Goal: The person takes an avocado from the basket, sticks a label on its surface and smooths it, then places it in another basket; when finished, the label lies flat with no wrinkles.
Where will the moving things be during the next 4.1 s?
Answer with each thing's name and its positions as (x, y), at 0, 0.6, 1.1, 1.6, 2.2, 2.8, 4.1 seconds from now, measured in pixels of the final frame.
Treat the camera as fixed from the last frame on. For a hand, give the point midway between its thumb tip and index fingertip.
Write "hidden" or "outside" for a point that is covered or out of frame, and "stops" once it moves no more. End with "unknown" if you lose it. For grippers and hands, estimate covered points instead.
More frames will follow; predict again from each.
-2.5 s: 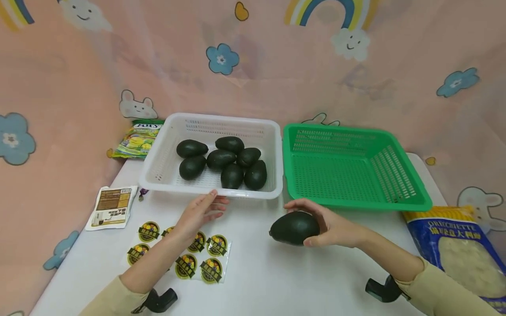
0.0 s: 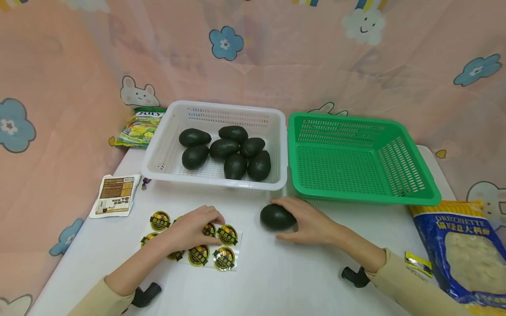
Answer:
dark green avocado: (277, 217) (281, 207) stops
round yellow and black label: (227, 234) (230, 237) (229, 244) (250, 233) (271, 221) (278, 210) (277, 210)
round yellow and black label: (178, 220) (181, 221) (183, 223) (187, 226) stops
left hand: (224, 236) (229, 237) (230, 243) (243, 234) (262, 223) (269, 213) (282, 213)
right hand: (274, 220) (251, 234) (237, 239) (260, 230) (283, 224) (291, 211) (286, 210)

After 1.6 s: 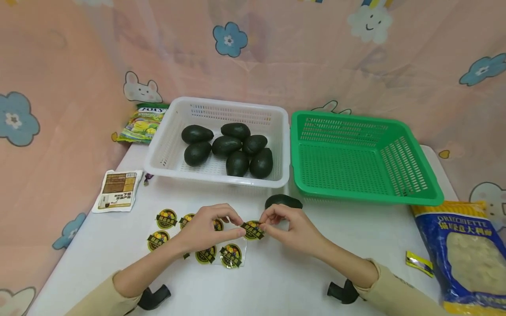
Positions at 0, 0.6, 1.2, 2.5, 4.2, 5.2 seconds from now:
dark green avocado: (283, 205) (283, 205) (282, 205) (284, 207) (336, 180) (336, 180)
round yellow and black label: (252, 230) (273, 219) (279, 208) (279, 208) hidden hidden
left hand: (245, 232) (263, 220) (271, 211) (284, 211) (276, 212) (251, 190)
right hand: (262, 228) (285, 222) (293, 209) (288, 208) (312, 202) (256, 162)

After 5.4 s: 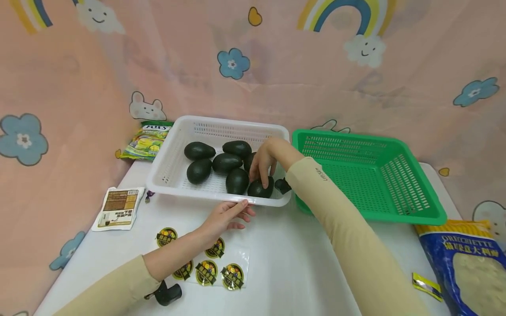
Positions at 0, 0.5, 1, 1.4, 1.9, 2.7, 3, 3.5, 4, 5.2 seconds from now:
dark green avocado: (261, 187) (261, 185) (280, 195) (293, 243) (289, 243) (289, 240) stops
clear sticker sheet: (198, 259) (198, 259) (198, 259) (198, 259) (198, 259) (198, 259) (199, 258) (225, 266) stops
round yellow and black label: (215, 248) (215, 248) (215, 248) (215, 248) (215, 248) (215, 248) (216, 247) (238, 255) (251, 247) (286, 239)
round yellow and black label: (192, 243) (192, 243) (192, 243) (192, 243) (192, 243) (192, 243) (196, 242) (216, 245) stops
left hand: (252, 207) (252, 206) (252, 204) (252, 205) (252, 204) (241, 225) (211, 250) (231, 260) (241, 255) (275, 244)
right hand: (258, 185) (256, 185) (277, 195) (288, 242) (285, 243) (279, 238) (269, 240) (248, 256) (259, 247) (297, 236)

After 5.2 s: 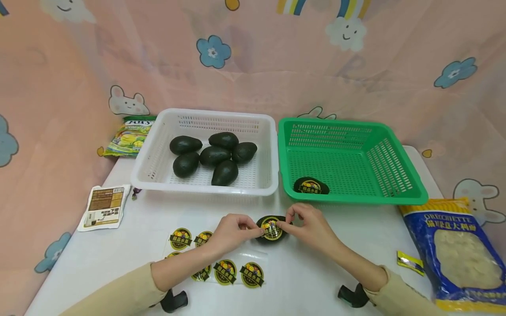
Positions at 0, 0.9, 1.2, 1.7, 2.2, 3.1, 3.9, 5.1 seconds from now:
dark green avocado: (274, 228) (273, 230) (277, 233) (317, 162) (369, 184) stops
dark green avocado: (244, 152) (244, 152) (244, 152) (244, 152) (244, 152) (244, 152) (243, 169) (283, 234)
round yellow and black label: (272, 229) (271, 231) (274, 231) (313, 158) (332, 165) (372, 180) stops
left hand: (263, 233) (275, 232) (284, 238) (324, 168) (297, 209) (234, 200) stops
right hand: (285, 225) (283, 223) (309, 205) (310, 205) (308, 206) (239, 146) (238, 171) (277, 235)

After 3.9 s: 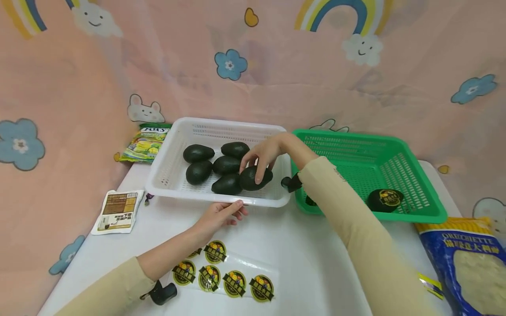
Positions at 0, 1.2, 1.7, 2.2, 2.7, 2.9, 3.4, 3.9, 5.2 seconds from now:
dark green avocado: (255, 177) (294, 246) (295, 236) (291, 241) (298, 233) (298, 233) (298, 233) (298, 232) (310, 245)
clear sticker sheet: (225, 268) (225, 268) (226, 267) (232, 271) (249, 275) stops
round yellow and black label: (215, 252) (215, 252) (217, 251) (222, 255) (237, 261) (247, 259) (288, 235) (298, 235) (302, 244)
left hand: (246, 207) (246, 207) (221, 256) (225, 259) (239, 266) (243, 266) (278, 237) (287, 236) (309, 245)
right hand: (250, 179) (289, 247) (288, 238) (272, 248) (248, 263) (257, 258) (299, 239) (310, 237) (320, 215)

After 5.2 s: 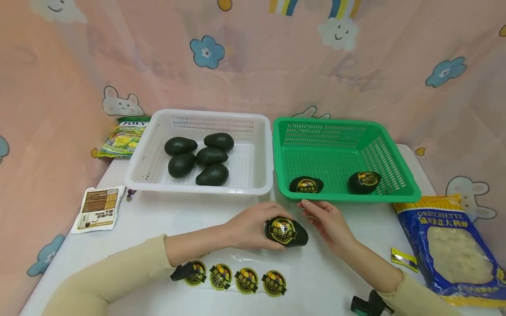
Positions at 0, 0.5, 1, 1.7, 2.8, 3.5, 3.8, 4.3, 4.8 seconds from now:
dark green avocado: (286, 232) (309, 163) (348, 175) stops
dark green avocado: (211, 156) (211, 156) (211, 156) (211, 156) (212, 157) (281, 218) (277, 232) (275, 233) (275, 229)
round yellow and black label: (282, 231) (305, 162) hidden hidden hidden (354, 163) stops
left hand: (290, 232) (313, 164) (291, 212) (229, 199) (229, 200) (230, 199) (230, 199) (230, 200) (209, 248)
right hand: (302, 203) (300, 204) (296, 207) (209, 154) (212, 157) (279, 217) (275, 233) (272, 233) (270, 228)

